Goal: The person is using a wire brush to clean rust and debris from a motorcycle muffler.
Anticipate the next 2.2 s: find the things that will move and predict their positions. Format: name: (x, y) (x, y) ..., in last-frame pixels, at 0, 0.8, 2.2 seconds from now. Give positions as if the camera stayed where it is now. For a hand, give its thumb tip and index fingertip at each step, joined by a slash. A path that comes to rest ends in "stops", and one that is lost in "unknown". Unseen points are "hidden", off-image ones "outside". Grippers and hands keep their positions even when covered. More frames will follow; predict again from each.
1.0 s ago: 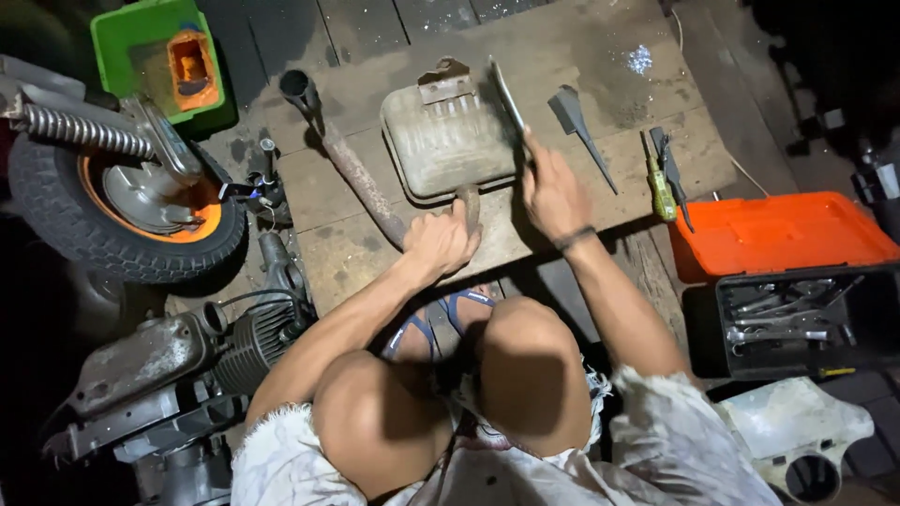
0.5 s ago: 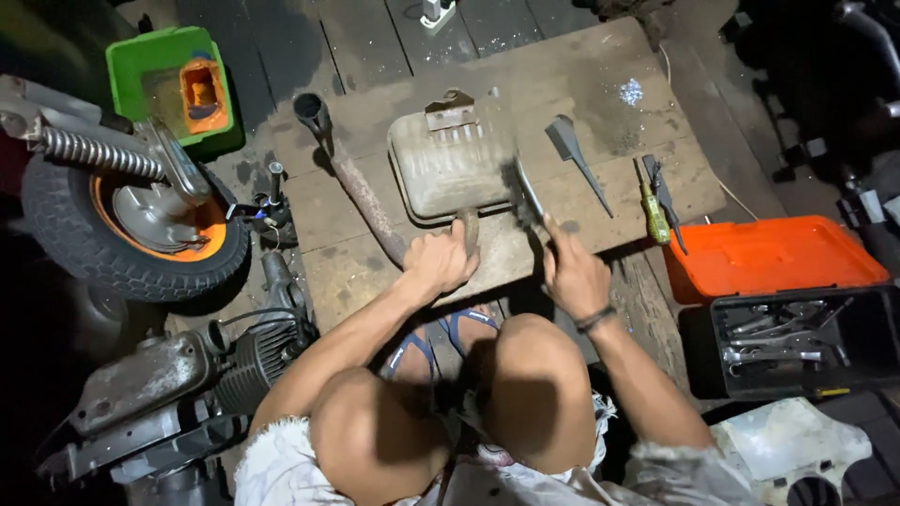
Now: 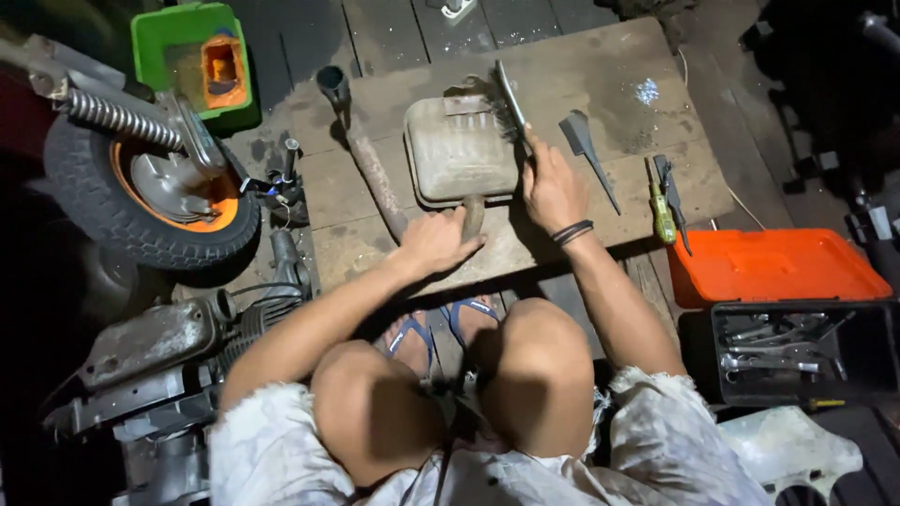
wire brush: (509, 105) (535, 170) (516, 96)
left hand: (476, 237)/(454, 225) (469, 115)/(435, 99) (481, 116)/(451, 99)
right hand: (526, 166)/(526, 136) (555, 220)/(559, 199) (537, 150)/(537, 127)

